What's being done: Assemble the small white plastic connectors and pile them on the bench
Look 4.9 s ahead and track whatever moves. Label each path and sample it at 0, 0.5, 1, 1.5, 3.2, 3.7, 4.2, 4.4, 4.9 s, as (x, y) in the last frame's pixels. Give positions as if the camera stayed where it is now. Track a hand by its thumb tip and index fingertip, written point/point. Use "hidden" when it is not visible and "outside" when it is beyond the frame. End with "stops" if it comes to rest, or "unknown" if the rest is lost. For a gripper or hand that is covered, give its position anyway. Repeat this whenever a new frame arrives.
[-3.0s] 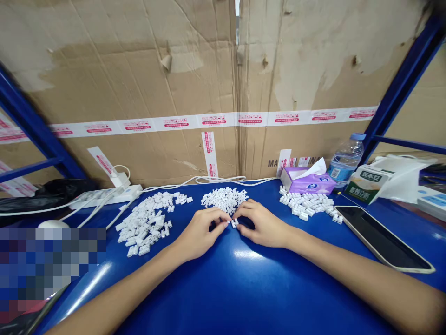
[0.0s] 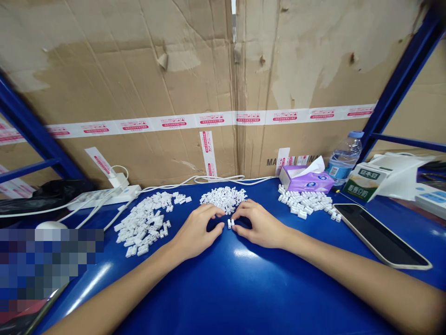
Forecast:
small white plastic connector: (231, 224) (231, 222) (231, 222) (231, 222) (280, 198) stops
left hand: (221, 223)/(226, 218) (222, 228)/(226, 220) (225, 240)/(226, 218) (226, 239)/(225, 217) outside/(223, 304) unknown
right hand: (233, 227)/(231, 223) (232, 226)/(230, 220) (234, 237)/(239, 211) (234, 237)/(240, 210) (280, 203)/(274, 203) (280, 204)/(274, 203) (279, 204)/(273, 203) stops

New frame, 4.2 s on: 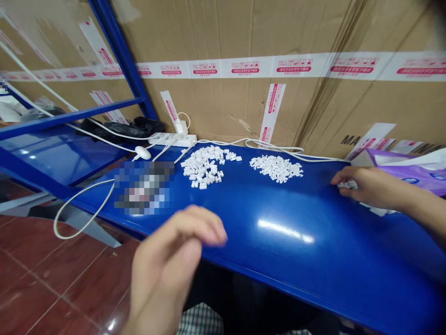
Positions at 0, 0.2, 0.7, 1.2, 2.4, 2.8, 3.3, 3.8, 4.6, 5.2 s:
small white plastic connector: hidden hidden hidden hidden hidden (270, 196) (283, 190) stops
left hand: (191, 237)/(198, 228) (200, 186)/(202, 181) (207, 179)/(210, 180) (204, 185)/(204, 184) (219, 192)/(226, 194) (272, 198)/(272, 197) (284, 196)/(282, 188) (283, 194)/(282, 189) stops
right hand: (342, 189)/(331, 186) (340, 189)/(330, 186) (338, 188)/(329, 185) (334, 187)/(328, 185) (332, 188)/(328, 185) (331, 188)/(328, 185) (305, 182)/(293, 173) (293, 182)/(284, 180) (292, 189)/(287, 191) (300, 185)/(299, 186)

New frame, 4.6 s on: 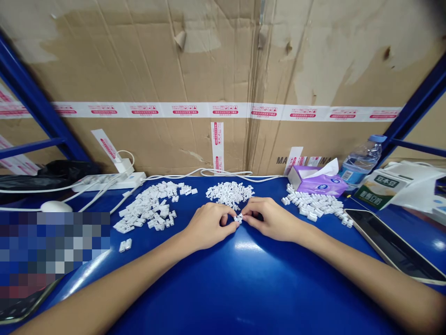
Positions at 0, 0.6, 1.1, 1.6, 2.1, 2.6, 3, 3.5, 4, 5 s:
tiny white plastic lever: (241, 215) (249, 208) (243, 219) hidden hidden hidden hidden hidden hidden hidden
right hand: (246, 217)/(242, 220) (253, 210)/(252, 211) (245, 221)/(246, 229) (245, 223)/(248, 232) (247, 223)/(249, 233) (249, 223)/(250, 233) (247, 222)/(248, 229) (244, 226)/(240, 219) (245, 226)/(240, 224) (252, 222)/(245, 214)

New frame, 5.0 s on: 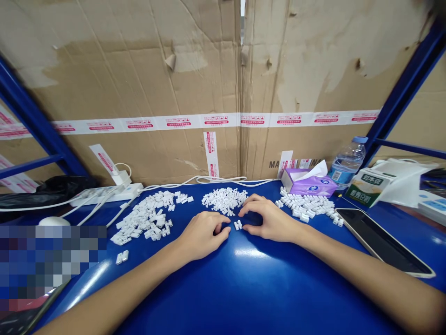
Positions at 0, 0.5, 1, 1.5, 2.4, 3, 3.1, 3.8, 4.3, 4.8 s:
left hand: (228, 229)/(232, 226) (228, 227)/(233, 226) (228, 219)/(234, 215) (233, 222)/(236, 225) (235, 222)/(240, 229) (234, 224)/(240, 229) (233, 224)/(238, 227) (231, 224)/(236, 229) (231, 222)/(234, 226) (229, 232)/(233, 223)
right hand: (246, 227)/(239, 219) (250, 213)/(247, 213) (243, 216)/(241, 220) (237, 223)/(235, 225) (238, 235)/(234, 229) (239, 234)/(234, 229) (239, 234)/(235, 229) (238, 234)/(236, 230) (238, 233)/(236, 228) (240, 220)/(240, 216)

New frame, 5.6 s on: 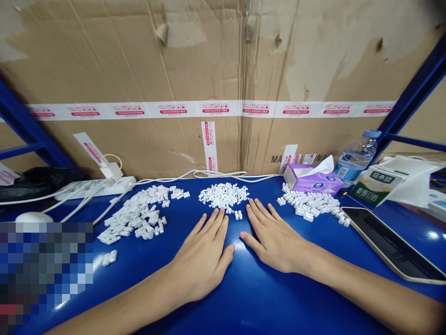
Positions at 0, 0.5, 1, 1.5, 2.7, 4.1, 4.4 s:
small white plastic connector: (238, 215) (238, 215) (238, 215) (250, 222) hidden hidden hidden
left hand: (234, 246)/(232, 219) (233, 246)/(227, 217) (231, 242)/(229, 215) (231, 243)/(228, 214) (152, 220)/(156, 217) (220, 234)/(226, 221) (225, 234)/(229, 222)
right hand: (239, 234)/(243, 207) (239, 234)/(244, 207) (240, 233)/(240, 207) (255, 222)/(254, 229) (234, 217)/(235, 222) (245, 213)/(243, 216) (252, 202)/(248, 203)

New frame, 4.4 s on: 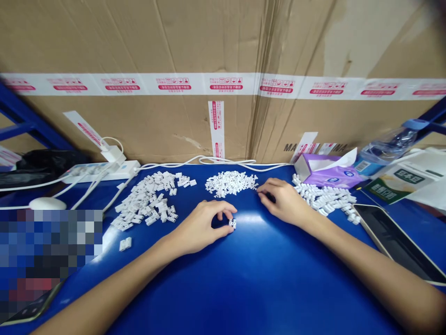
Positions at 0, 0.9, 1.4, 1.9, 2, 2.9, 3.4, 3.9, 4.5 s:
small white plastic connector: (233, 224) (240, 228) (241, 229) (242, 231) (242, 231) (243, 235) (243, 230) stops
tiny white plastic lever: (256, 190) (252, 209) (251, 220) (247, 226) (247, 229) hidden hidden hidden hidden
left hand: (234, 226)/(238, 215) (239, 232)/(239, 229) (239, 233)/(241, 230) (240, 233)/(243, 232) (239, 234)/(243, 232) (239, 236)/(244, 234) (238, 233)/(242, 233) stops
right hand: (261, 194)/(256, 194) (259, 211)/(257, 216) (257, 222)/(251, 224) (252, 227)/(248, 231) (250, 231)/(247, 234) (247, 231)/(245, 235) (248, 245)/(246, 230) (246, 238)/(245, 237) (248, 236)/(244, 237)

